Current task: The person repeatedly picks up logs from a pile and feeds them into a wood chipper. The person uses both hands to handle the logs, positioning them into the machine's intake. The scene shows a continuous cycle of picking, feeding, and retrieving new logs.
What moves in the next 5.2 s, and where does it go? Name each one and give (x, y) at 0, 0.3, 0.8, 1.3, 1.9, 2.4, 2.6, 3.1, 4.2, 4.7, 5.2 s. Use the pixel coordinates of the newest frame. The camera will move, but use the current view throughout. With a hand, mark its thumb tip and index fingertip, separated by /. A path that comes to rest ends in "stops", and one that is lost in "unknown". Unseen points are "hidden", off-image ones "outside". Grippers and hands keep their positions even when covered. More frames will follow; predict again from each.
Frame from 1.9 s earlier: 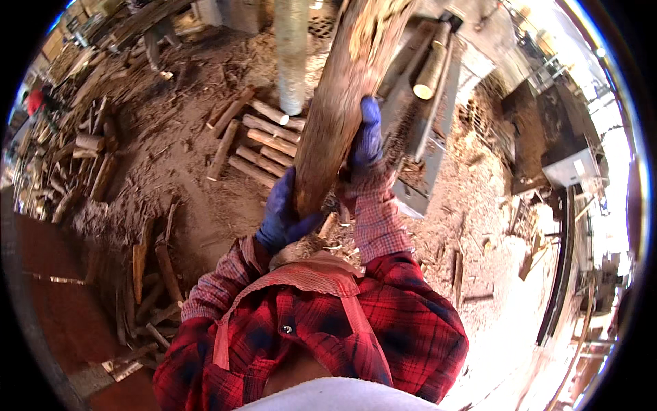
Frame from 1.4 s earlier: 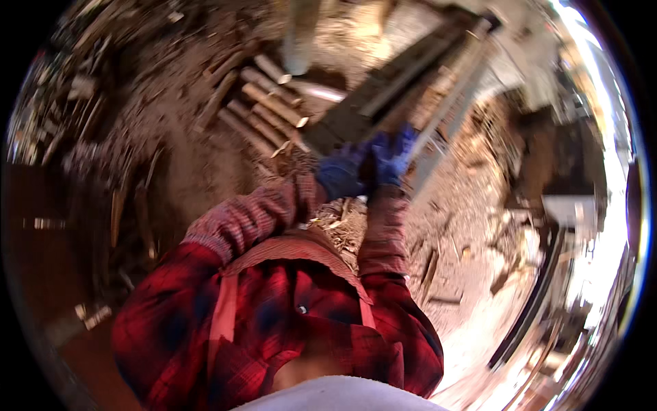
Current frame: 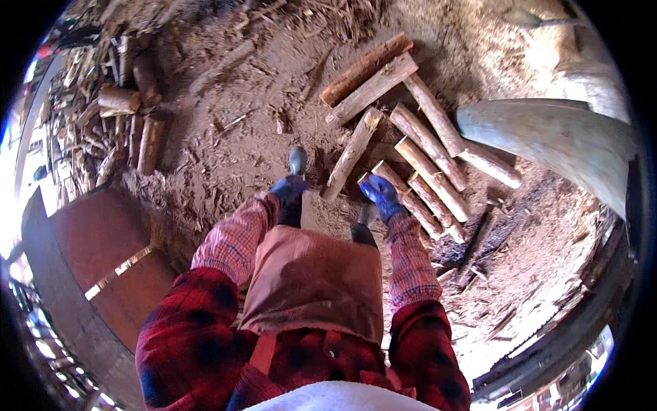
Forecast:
thick reddish-barked log: (366, 69) (350, 85) (327, 99) (342, 177) (377, 325) (384, 364) (404, 382) outside (528, 388) (526, 395) (562, 331)
thick grey-brown log: (372, 89) (372, 89) (343, 124) (383, 187) (560, 356) (585, 305) (585, 296) hidden hidden hidden hidden
left hand: (310, 190)/(303, 189) (345, 101)/(336, 85) (312, 132)/(314, 137) (306, 195)/(320, 200) (360, 290)/(368, 295) (366, 324)/(379, 320) (383, 350)/(393, 337) outside/(418, 407) outside outside (454, 406)/(461, 400)
right hand: (363, 182)/(371, 189) (347, 116)/(359, 113) (350, 163)/(338, 161) (392, 212)/(376, 210) outside/(521, 406) (521, 376)/(534, 380) (527, 379)/(541, 377) outside/(447, 401) (539, 394)/(542, 382) outside/(535, 408) (536, 374)/(550, 365)

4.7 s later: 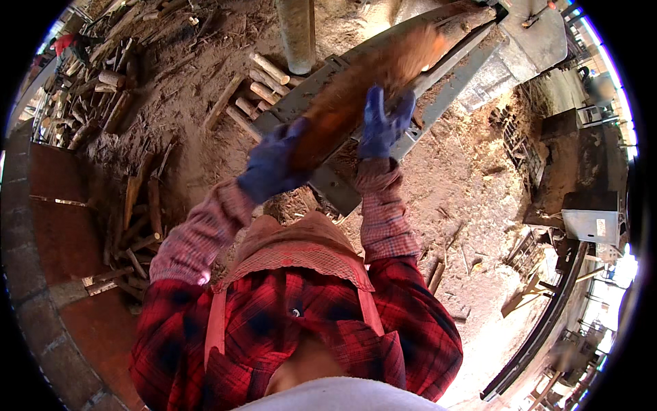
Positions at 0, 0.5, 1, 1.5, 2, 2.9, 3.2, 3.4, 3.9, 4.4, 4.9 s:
thick reddish-barked log: (357, 98) (412, 99) outside stops
slender brown log with a chipped end: (224, 101) (224, 101) (224, 101) (224, 101) (217, 104) (192, 120) (187, 120) (179, 138) (203, 131) (254, 70) (273, 86)
pale curved log: (269, 69) (269, 69) (269, 69) (269, 69) (268, 72) (193, 86) (218, 42) (231, 3) (368, 47) (356, 32) (356, 32)
left hand: (313, 168)/(307, 120) (264, 188)/(258, 151) (223, 150)/(228, 146) (198, 139)/(195, 141) (215, 122)/(212, 121) (196, 107)/(203, 114) (184, 121)/(190, 126) (180, 124)/(185, 131) (204, 120)/(212, 128) (211, 104)/(223, 88) (203, 165)/(206, 127)
right hand: (379, 91)/(383, 77) (367, 98)/(384, 86) (309, 35)/(326, 29) (261, 91)/(276, 86) (279, 87)/(287, 80) (210, 101)/(216, 103) (217, 100)/(241, 83) (235, 64)/(280, 51) (350, 95)/(392, 89) (265, 67)/(276, 65) (239, 99)/(242, 93)

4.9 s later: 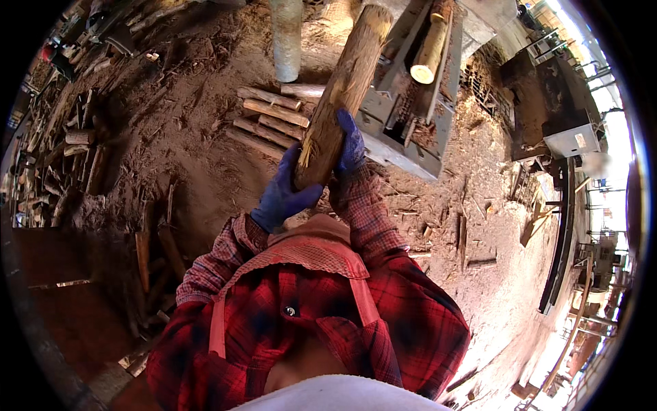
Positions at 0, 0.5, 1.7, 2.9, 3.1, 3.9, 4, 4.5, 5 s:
slender brown log with a chipped end: (344, 98) (414, 84) hidden hidden (404, 19) (404, 19) hidden hidden hidden
straight dark brown log: (255, 143) (255, 143) (255, 143) (230, 134) (234, 142) (207, 165) (220, 151) (324, 23) (404, 36)
mottled brown log: (264, 132) (264, 132) (264, 132) (254, 137) (261, 124) (426, 91) (423, 84) (421, 61) (402, 63)
left hand: (320, 187)/(301, 144) (392, 164)/(386, 126) (273, 169)/(276, 172) (233, 146)/(241, 152) (230, 146)/(242, 155) (208, 146)/(219, 155) (217, 143)/(228, 154) (287, 36)/(308, 47) (372, 56)/(370, 22)
right hand: (345, 111)/(326, 106) (430, 116)/(437, 106) (298, 147)/(298, 153) (258, 126)/(250, 133) (263, 108)/(253, 114) (381, 118)/(417, 107) (380, 124)/(408, 102) (382, 103)/(416, 96) (382, 85)/(407, 74)

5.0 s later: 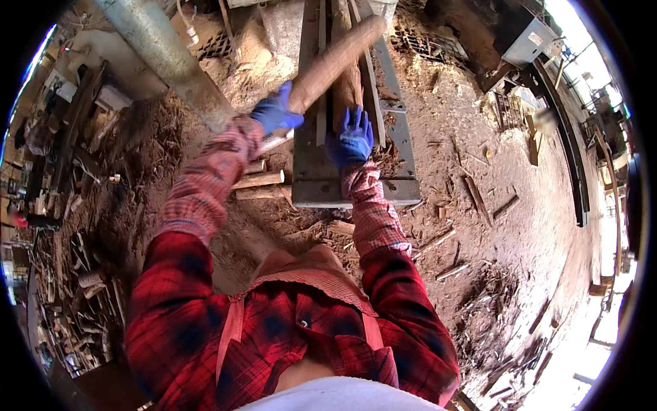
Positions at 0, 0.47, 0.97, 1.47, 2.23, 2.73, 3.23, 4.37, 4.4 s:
straight dark brown log: (331, 67) (296, 151) (309, 245) (345, 252) (373, 121) (294, 110) hidden hidden hidden
mottled brown log: (347, 82) (353, 44) (357, 14) (357, 14) (357, 14) (357, 14) hidden hidden hidden
smooth orange-tan log: (259, 180) (259, 180) (259, 180) (259, 180) (259, 180) (259, 180) (259, 180) (241, 189) (242, 194)
thin log with peeling bark: (263, 192) (263, 192) (263, 192) (263, 192) (263, 192) (263, 192) (263, 192) (237, 211) (233, 214)
left hand: (308, 114)/(288, 72) (291, 202)/(280, 179) (317, 304)/(306, 275) (364, 332)/(322, 298) (379, 177)/(355, 157) (256, 199)/(266, 194) (263, 217)/(263, 222) (230, 202)/(237, 203) (226, 204)/(233, 205)
right hand: (335, 133)/(355, 107) (338, 114)/(355, 92) (317, 247)/(307, 233) (356, 237)/(329, 235) (378, 219)/(394, 178) (220, 212)/(219, 189) (280, 196)/(289, 186) (247, 190)/(245, 196) (248, 191)/(246, 197)

